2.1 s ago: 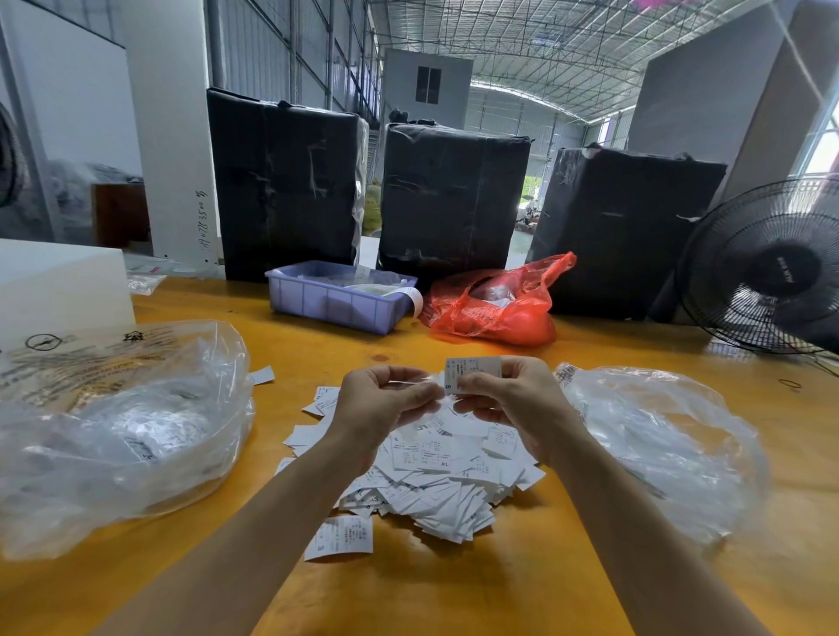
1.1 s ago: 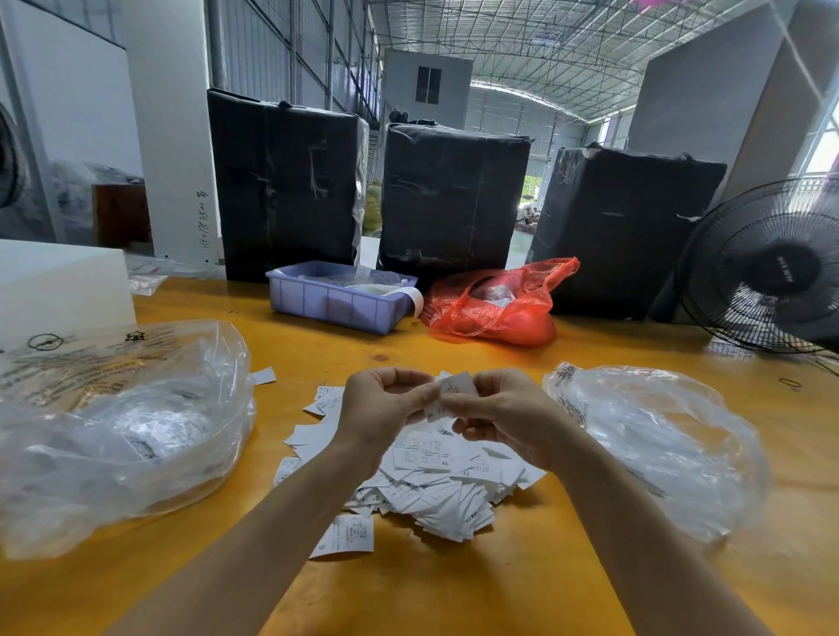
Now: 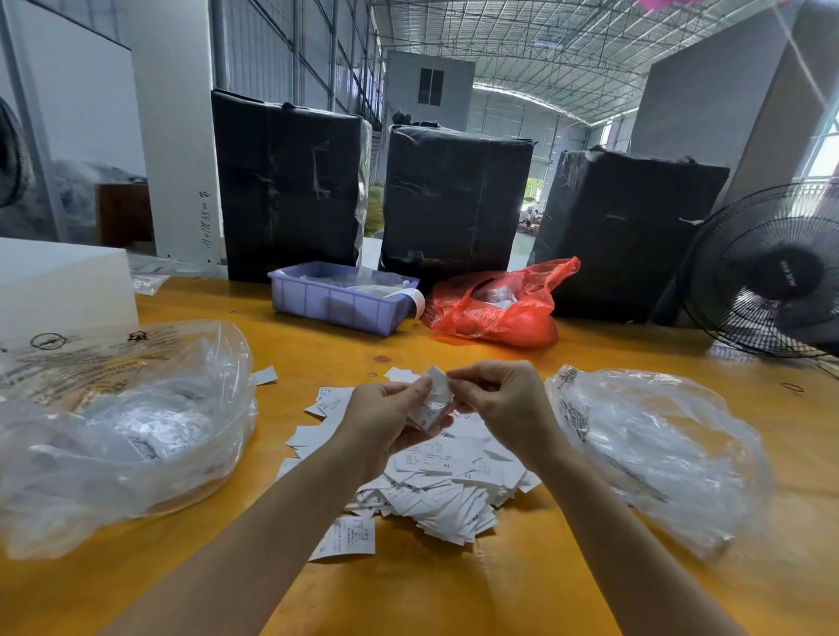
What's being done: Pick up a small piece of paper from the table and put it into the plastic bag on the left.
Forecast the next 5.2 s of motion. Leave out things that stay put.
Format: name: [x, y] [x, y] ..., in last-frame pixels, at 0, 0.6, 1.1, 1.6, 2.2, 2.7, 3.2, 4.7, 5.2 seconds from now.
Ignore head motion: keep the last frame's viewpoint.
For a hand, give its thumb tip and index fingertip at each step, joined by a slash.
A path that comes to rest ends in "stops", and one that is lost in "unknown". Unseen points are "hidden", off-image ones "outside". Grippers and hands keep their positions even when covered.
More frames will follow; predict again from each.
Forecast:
white printed paper label: [430, 399] [428, 420] hidden hidden hidden hidden hidden hidden hidden
small clear plastic pouch: [430, 399] [430, 418] hidden hidden hidden hidden hidden hidden hidden

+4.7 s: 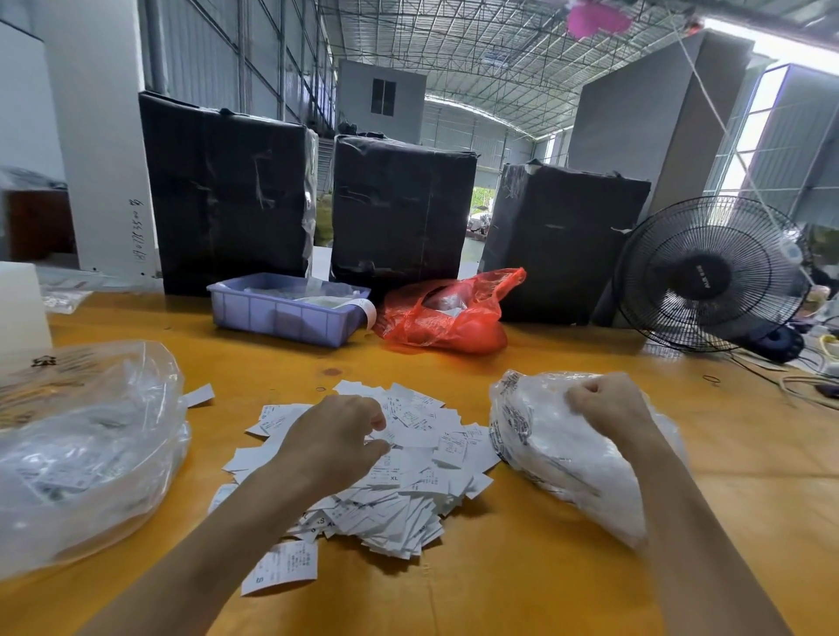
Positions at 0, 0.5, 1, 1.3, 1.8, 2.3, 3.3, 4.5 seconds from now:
small clear plastic pouch: hidden [420, 387] [398, 388] [380, 376] [389, 395] [367, 407] [354, 422] [370, 422]
white printed paper label: hidden hidden hidden hidden hidden hidden [393, 379] [395, 398]
left hand: [393, 431]/[387, 412] [404, 344]/[419, 342] [388, 364]/[383, 367] [368, 357]/[366, 362] [404, 410]/[397, 379] [380, 420]/[361, 394] [386, 442]/[368, 429] [379, 425]/[376, 427]
right hand: [576, 401]/[585, 416] [411, 370]/[406, 396] [419, 334]/[387, 387] [387, 396]/[384, 403] [385, 383]/[401, 406] [390, 448]/[419, 453] [397, 383]/[400, 373] [397, 401]/[401, 397]

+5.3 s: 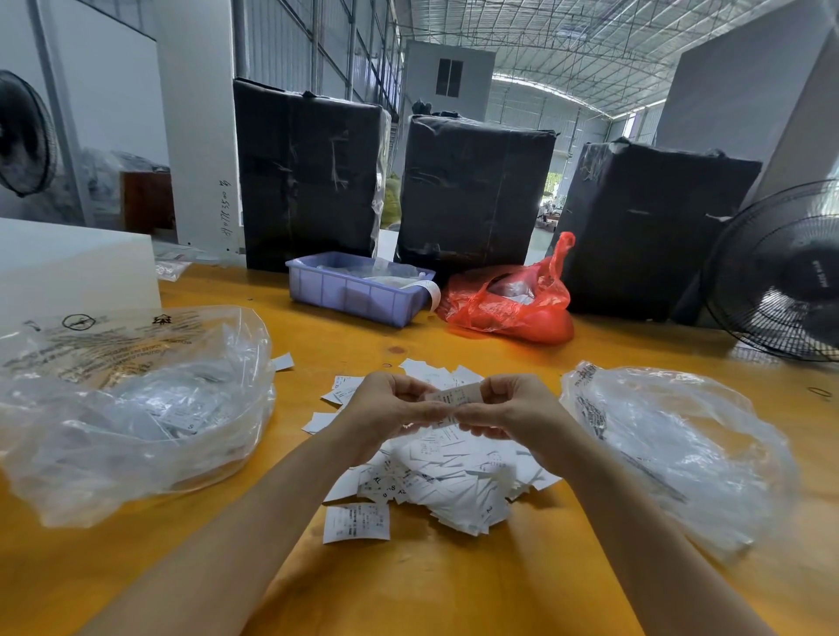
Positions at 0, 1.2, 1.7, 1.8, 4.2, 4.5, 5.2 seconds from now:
white printed paper label: [458, 396] [456, 403] [439, 407] [436, 398] hidden hidden hidden
left hand: [449, 415]/[443, 402] [447, 390]/[445, 398] [443, 375]/[438, 381] [437, 365]/[432, 370] unknown
right hand: [454, 417]/[459, 410] [465, 402]/[459, 408] [447, 376]/[448, 379] [432, 392]/[440, 372] unknown

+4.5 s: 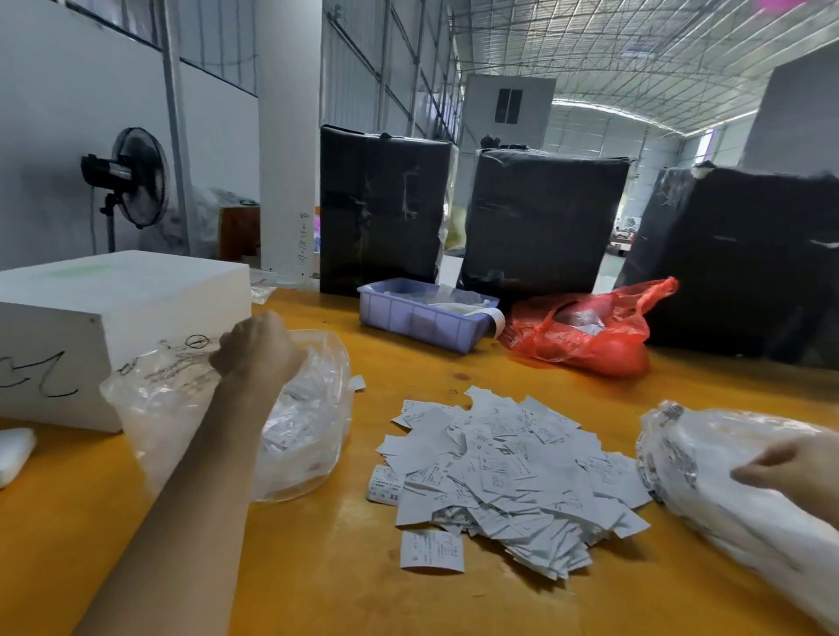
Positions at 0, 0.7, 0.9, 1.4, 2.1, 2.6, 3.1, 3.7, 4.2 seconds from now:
small clear plastic pouch: hidden [570, 438] [545, 423] [541, 438] [470, 388] [511, 418] [524, 422] [526, 425] [528, 428]
white printed paper label: hidden hidden hidden hidden hidden [588, 415] [561, 413] [562, 420] [563, 426]

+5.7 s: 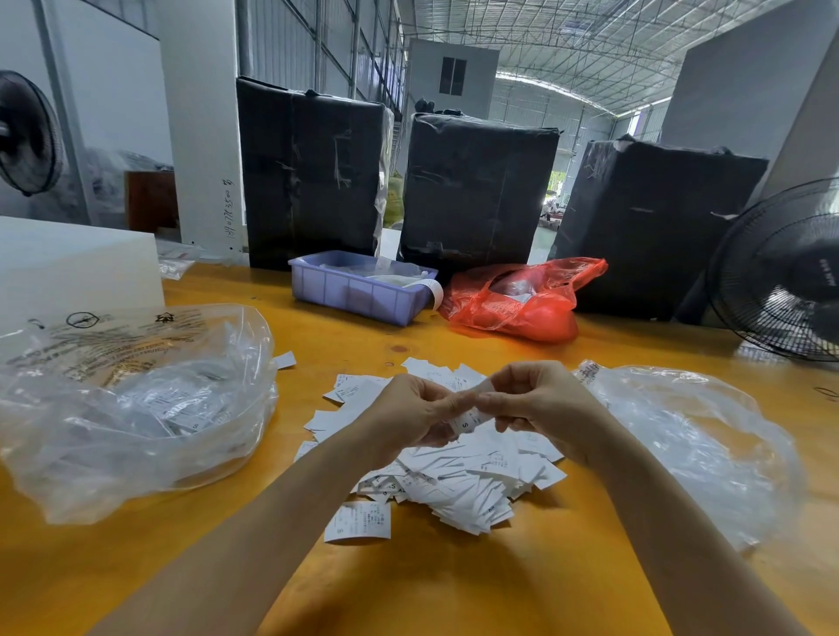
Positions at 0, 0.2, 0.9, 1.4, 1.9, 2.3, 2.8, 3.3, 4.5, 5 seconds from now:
small clear plastic pouch: [463, 412] [460, 402] [457, 393] [458, 380] [455, 379] [453, 381] [451, 399] [454, 396] [433, 397] hidden
white printed paper label: [472, 408] [476, 389] [480, 380] [486, 362] [496, 346] [474, 368] [459, 395] [458, 394] [433, 398] hidden
left hand: [475, 394]/[473, 415] [469, 416]/[471, 417] [471, 417]/[462, 396] [472, 401]/[462, 384] [468, 395]/[465, 384] [470, 396]/[461, 381] [466, 404]/[455, 388] [454, 367]/[454, 385] [438, 384]/[431, 386] unknown
right hand: [473, 404]/[479, 399] [482, 385]/[487, 384] [487, 370]/[494, 374] [493, 350]/[502, 356] [507, 336]/[512, 342] [480, 359]/[491, 365] [467, 389]/[475, 386] [469, 377]/[472, 384] [493, 373]/[493, 368] unknown

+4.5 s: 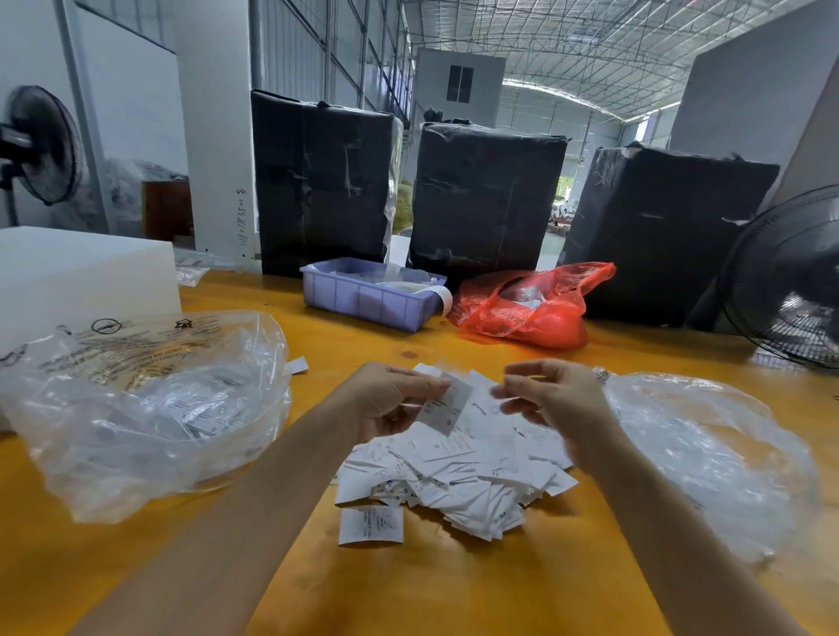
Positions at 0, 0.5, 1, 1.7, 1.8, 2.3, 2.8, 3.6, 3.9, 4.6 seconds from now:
small clear plastic pouch: hidden hidden hidden [512, 409] [498, 411] [479, 405] [471, 403] [476, 387] [476, 396] [438, 393]

